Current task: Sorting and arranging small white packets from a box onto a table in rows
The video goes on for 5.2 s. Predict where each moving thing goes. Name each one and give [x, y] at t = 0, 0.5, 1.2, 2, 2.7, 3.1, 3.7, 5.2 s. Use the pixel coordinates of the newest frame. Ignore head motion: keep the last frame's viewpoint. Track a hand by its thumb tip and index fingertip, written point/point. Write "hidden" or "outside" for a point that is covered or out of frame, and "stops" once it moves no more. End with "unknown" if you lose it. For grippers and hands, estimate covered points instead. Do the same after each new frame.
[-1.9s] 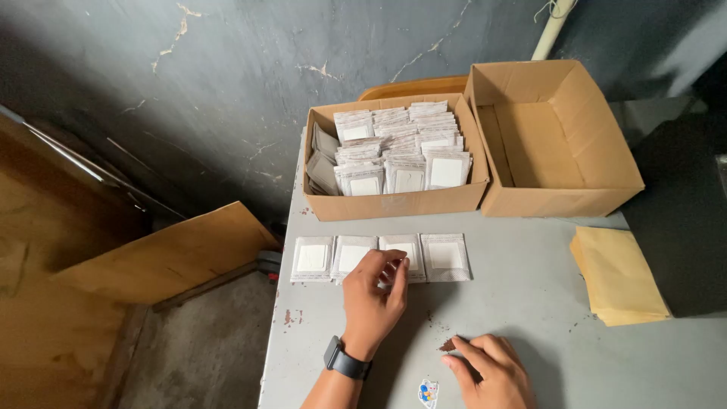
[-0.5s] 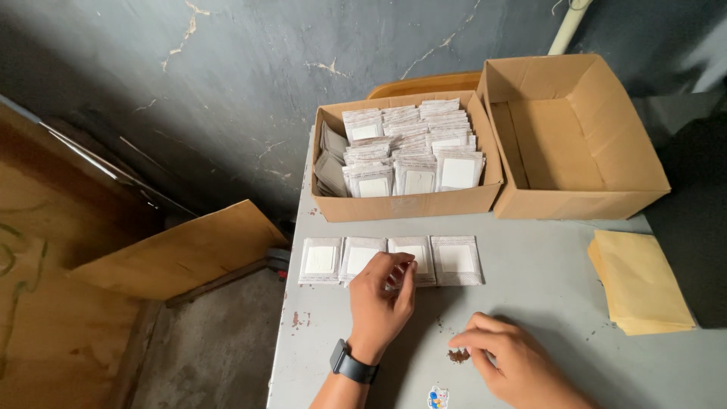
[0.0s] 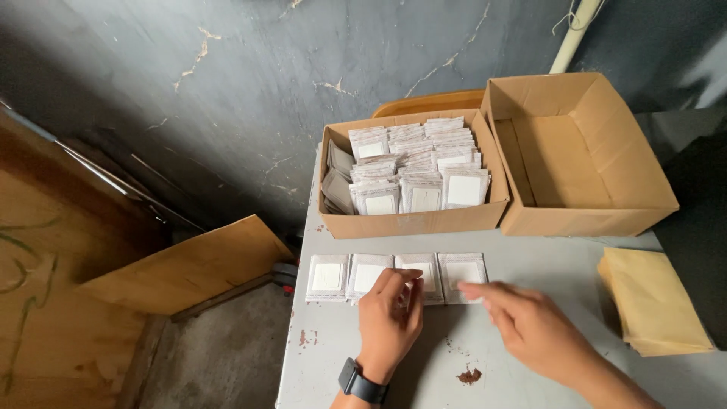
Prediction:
small bunch of white packets: [465, 189] [447, 186] [422, 183] [458, 289] [460, 291] [464, 302] [456, 320] [477, 305]
left hand: [419, 284]/[422, 277] [398, 281]/[420, 261] [410, 277]/[411, 257] [458, 313]/[453, 297] [463, 315]/[460, 297] [470, 315]/[472, 332] [448, 309]/[439, 337] [477, 321]/[467, 328]
right hand: [494, 305]/[461, 287] [435, 185]/[423, 178] [434, 172]/[435, 171] [466, 317]/[458, 302] [474, 312]/[477, 323] [470, 317]/[485, 341] [457, 342]/[467, 350] [482, 309]/[465, 302]

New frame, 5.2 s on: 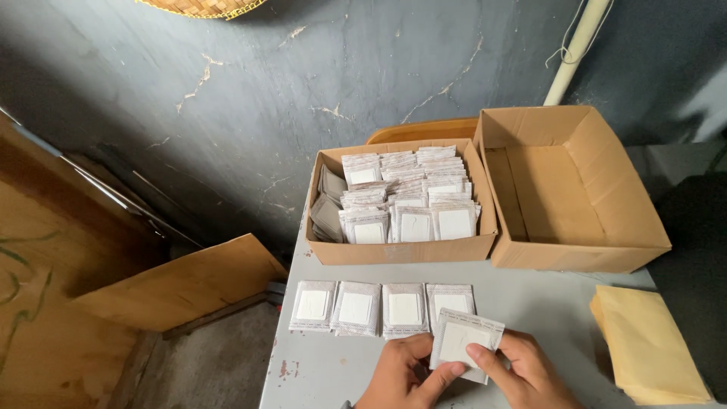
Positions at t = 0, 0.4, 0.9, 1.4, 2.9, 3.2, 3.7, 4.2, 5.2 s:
small bunch of white packets: [466, 344] [467, 349] [486, 300] [451, 315] [449, 303] stops
small bunch of white packets: [454, 222] [454, 222] [454, 222] [454, 222] [452, 217] [453, 208] [462, 314] [461, 321] [461, 331]
left hand: [464, 363]/[453, 370] [467, 371]/[460, 374] [425, 330]/[424, 326] [424, 337]/[421, 324] [448, 229]/[423, 206] [440, 209]/[437, 217] [450, 312]/[449, 311] [464, 344]/[454, 319] [463, 338]/[463, 331]
right hand: [472, 348]/[455, 339] [477, 339]/[487, 356] [503, 308]/[494, 303] [482, 336]/[460, 322] [493, 319]/[488, 291] [502, 314]/[501, 288] [480, 327]/[469, 312] [468, 338]/[460, 309] [472, 337]/[456, 317]

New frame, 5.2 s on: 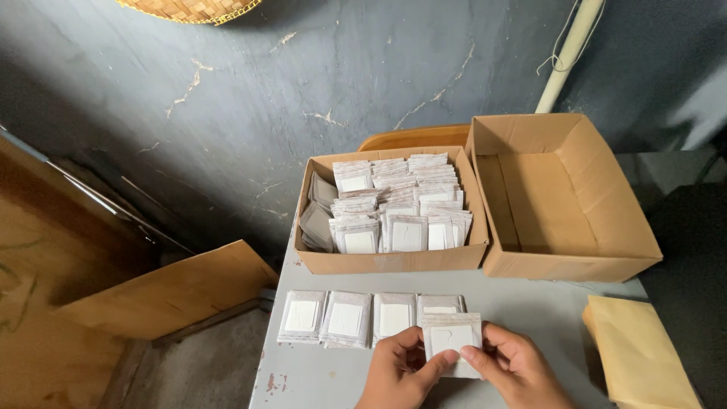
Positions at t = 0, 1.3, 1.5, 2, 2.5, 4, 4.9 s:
small bunch of white packets: [453, 344] [453, 368] [460, 360] [462, 346] [469, 351] [458, 327] [501, 312]
left hand: [455, 353]/[455, 345] [438, 341]/[441, 362] [469, 367]/[468, 341] [461, 359]/[456, 344] [464, 363]/[462, 342] [455, 353]/[449, 337] [450, 354]/[451, 346]
right hand: [464, 351]/[449, 330] [462, 356]/[465, 362] [473, 344]/[472, 361] [467, 351]/[456, 332] [485, 332]/[486, 354] [464, 352]/[454, 321] [504, 328]/[519, 290]

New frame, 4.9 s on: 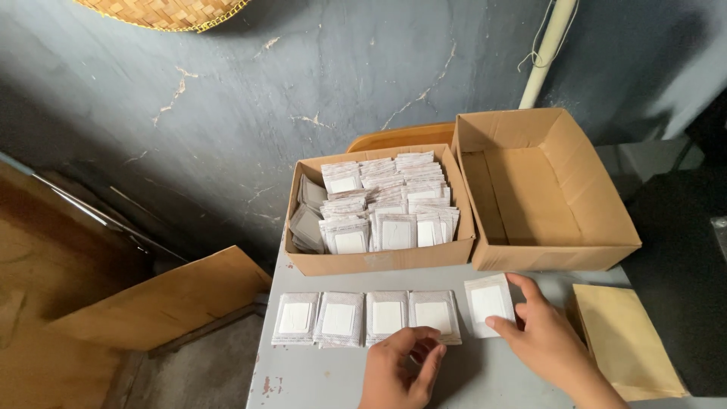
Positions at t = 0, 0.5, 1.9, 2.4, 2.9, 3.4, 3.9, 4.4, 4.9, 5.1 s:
small bunch of white packets: [490, 304] [480, 319] [482, 311] stops
small bunch of white packets: [349, 240] [349, 240] [349, 240] [358, 237] [370, 232] [441, 337] [435, 325] [434, 329] [442, 327] [440, 326]
left hand: [440, 347]/[441, 340] [435, 343]/[433, 336] [367, 253]/[367, 239] [356, 244]/[359, 233] [363, 217]/[352, 222] [442, 336]/[418, 330] [428, 337]/[425, 328] [431, 344]/[432, 334] [448, 354]/[436, 335] [451, 360]/[434, 336]
right hand: [493, 320]/[506, 282] [478, 343]/[476, 313] [481, 322]/[492, 332] [472, 334]/[480, 332] [470, 332]/[476, 324] [463, 338]/[460, 328] [455, 346]/[453, 332] [453, 349]/[445, 340] [455, 347]/[451, 341] [454, 348]/[442, 324]

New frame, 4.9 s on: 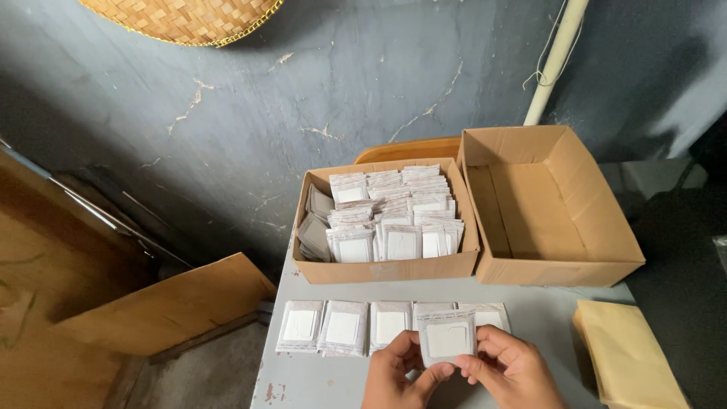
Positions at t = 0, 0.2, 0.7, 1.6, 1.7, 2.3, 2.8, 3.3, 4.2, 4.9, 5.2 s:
small bunch of white packets: [448, 339] [446, 338] [449, 378] [468, 383] [489, 342] [492, 322] [490, 329] [486, 317] stops
small bunch of white packets: [315, 236] [315, 236] [315, 236] [315, 236] [315, 236] [315, 236] [315, 236] [315, 236] [317, 238] [348, 237] [445, 337]
left hand: [454, 366]/[441, 346] [456, 371]/[439, 347] [454, 373]/[438, 380] [430, 348]/[425, 377] [426, 343]/[424, 372] [422, 340]/[425, 364] [423, 341]/[425, 364] [423, 340]/[424, 360] [294, 240]/[291, 247] [330, 246]/[325, 255] [421, 320]/[414, 329]
right hand: [460, 359]/[456, 353] [459, 360]/[448, 336] [451, 375]/[482, 398] [489, 351]/[477, 343] [509, 343]/[490, 330] [516, 343]/[494, 310] [490, 363]/[490, 321] [485, 364]/[489, 321] [498, 335]/[489, 316] [478, 352]/[473, 331] [468, 362]/[456, 335]

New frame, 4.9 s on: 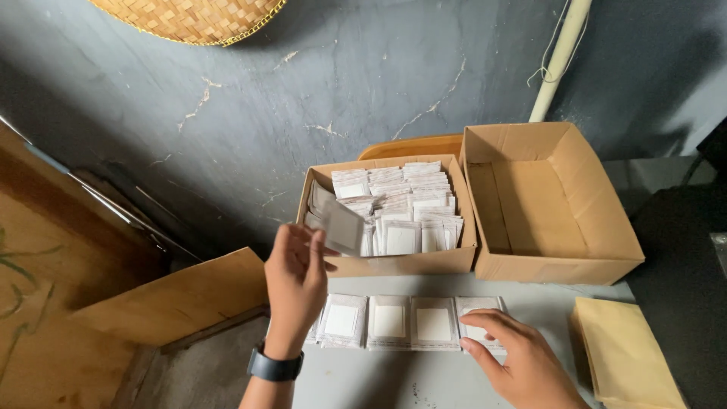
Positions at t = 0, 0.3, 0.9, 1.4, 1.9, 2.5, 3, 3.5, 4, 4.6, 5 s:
small bunch of white packets: [341, 227] [436, 327] [458, 333] stops
left hand: [323, 235]/[318, 244] [410, 309]/[403, 318] [307, 311]/[300, 297] [319, 320]/[306, 295] [341, 345]/[367, 328] [337, 336]/[353, 330] [332, 345]/[351, 335] [331, 335]/[331, 304] [315, 321]/[303, 301] stops
right hand: [469, 343]/[465, 322] [458, 352]/[448, 326] [467, 344]/[457, 334] [469, 342]/[458, 330] [470, 343]/[459, 327] [470, 342]/[460, 327] [471, 342]/[462, 329] stops

